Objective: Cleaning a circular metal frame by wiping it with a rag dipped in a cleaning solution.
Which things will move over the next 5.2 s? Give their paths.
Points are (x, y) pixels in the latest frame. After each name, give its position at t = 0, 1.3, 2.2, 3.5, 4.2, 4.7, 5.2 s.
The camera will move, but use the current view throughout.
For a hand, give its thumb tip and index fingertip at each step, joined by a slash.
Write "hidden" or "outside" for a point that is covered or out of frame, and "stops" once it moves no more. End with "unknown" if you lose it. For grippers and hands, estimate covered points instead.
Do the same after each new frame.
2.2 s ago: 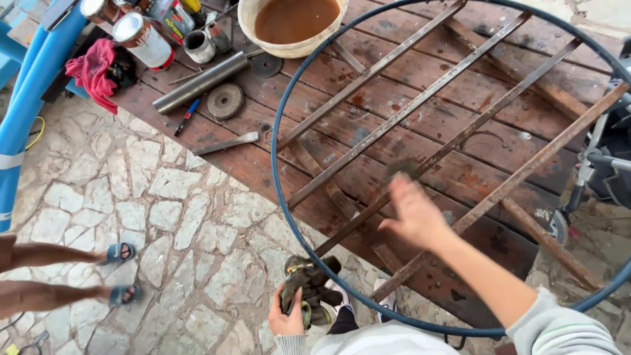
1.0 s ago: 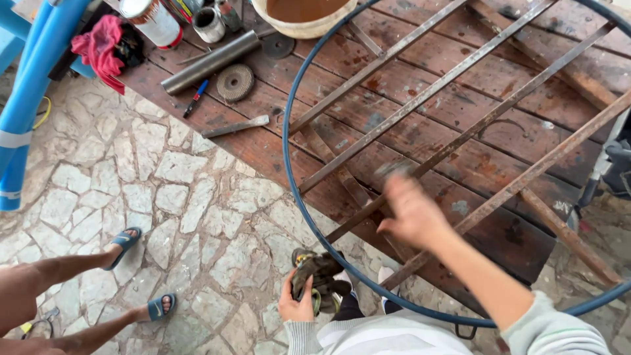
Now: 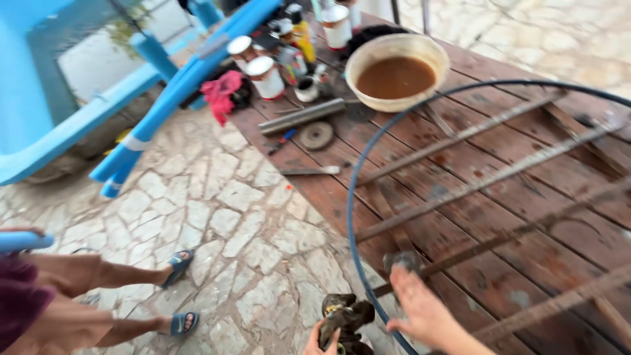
dark sanding pad: (402, 264) (460, 243) (493, 235) (403, 280) (386, 282) (416, 270) (382, 293)
dirty olive rag with yellow trim: (344, 323) (351, 337) outside outside outside outside (336, 353)
left hand: (340, 328)/(327, 319) (352, 341)/(338, 333) outside/(341, 353) outside outside outside outside/(325, 348)
right hand: (392, 317)/(401, 268) (452, 291)/(458, 247) (475, 271)/(488, 232) (385, 328)/(400, 278) (372, 336)/(383, 282) (389, 327)/(400, 275) (394, 295)/(382, 282)

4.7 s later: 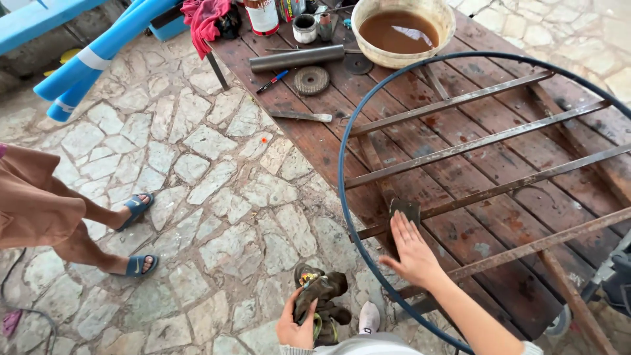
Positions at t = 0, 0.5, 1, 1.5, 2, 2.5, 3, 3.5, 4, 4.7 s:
dark sanding pad: (404, 212) (365, 233) (369, 228) (364, 231) (384, 229) (366, 230) (400, 212) (392, 228) (447, 200) (447, 199)
dirty olive rag with yellow trim: (319, 298) (315, 284) (314, 285) (323, 283) (320, 288) (321, 286) (320, 285) (316, 292) (316, 290) (329, 293)
left hand: (316, 300)/(302, 289) (316, 290)/(304, 279) (318, 290)/(304, 277) (323, 289)/(310, 278) (322, 289)/(310, 279) (323, 289)/(311, 277) (319, 288)/(306, 275) (310, 302)/(295, 291) (310, 296)/(295, 285) (322, 298)/(309, 285)
right hand: (372, 260)/(386, 217) (375, 236)/(366, 224) (375, 234)/(369, 222) (377, 234)/(365, 223) (385, 233)/(376, 221) (375, 232)/(367, 224) (402, 238)/(394, 220) (403, 225)/(424, 201) (417, 228)/(430, 201) (433, 232)/(444, 200)

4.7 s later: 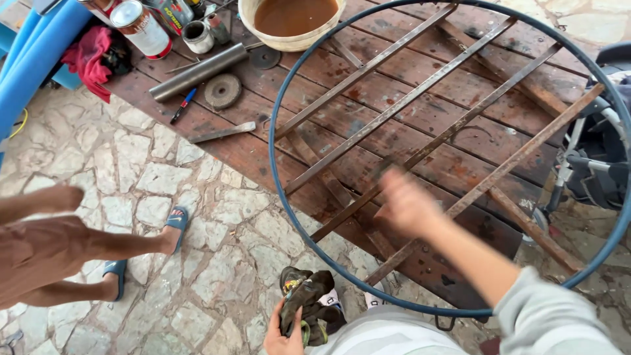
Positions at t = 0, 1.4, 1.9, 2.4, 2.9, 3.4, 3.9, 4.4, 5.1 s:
dark sanding pad: (388, 171) (455, 127) (383, 178) (418, 152) (467, 124) (494, 106) (524, 69) (563, 48) (563, 51)
dirty olive rag with yellow trim: (307, 301) hidden hidden (451, 327) (442, 315) (445, 322) (435, 318) (440, 315) (434, 320)
right hand: (385, 207)/(386, 172) (435, 152)/(443, 132) (382, 219)/(376, 182) (417, 196)/(407, 155) (469, 169)/(457, 128) (479, 147)/(482, 107) (496, 98)/(510, 67) (533, 71)/(552, 48) (531, 73)/(552, 52)

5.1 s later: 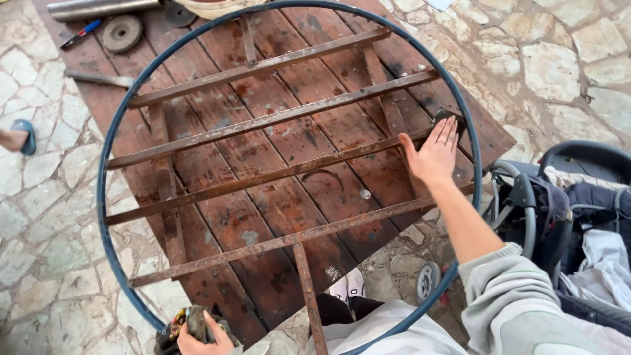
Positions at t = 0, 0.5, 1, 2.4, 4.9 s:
dark sanding pad: (448, 123) (401, 128) (361, 145) (346, 152) outside
left hand: (204, 311)/(188, 324) (206, 309)/(187, 319) (205, 310)/(187, 318) (219, 301)/(198, 306) unknown
right hand: (401, 133)/(446, 119) (369, 159)/(397, 126) (335, 179)/(353, 140) (327, 172)/(348, 133) outside

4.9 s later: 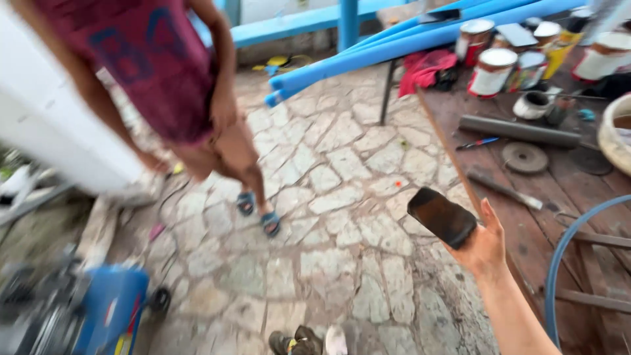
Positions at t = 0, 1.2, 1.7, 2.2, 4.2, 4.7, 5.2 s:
dark sanding pad: (442, 217) outside outside hidden hidden hidden hidden
dirty olive rag with yellow trim: hidden hidden hidden (481, 273) outside outside outside
right hand: (485, 200)/(451, 204) outside (496, 180)/(497, 168) (546, 284)/(542, 271) outside unknown

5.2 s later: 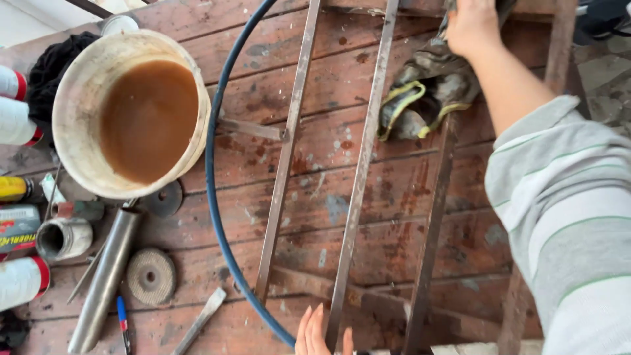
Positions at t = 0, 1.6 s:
dirty olive rag with yellow trim: (436, 84) (365, 335)
left hand: (349, 326)/(319, 310) outside
right hand: (451, 9)/(458, 3) outside/(376, 327)

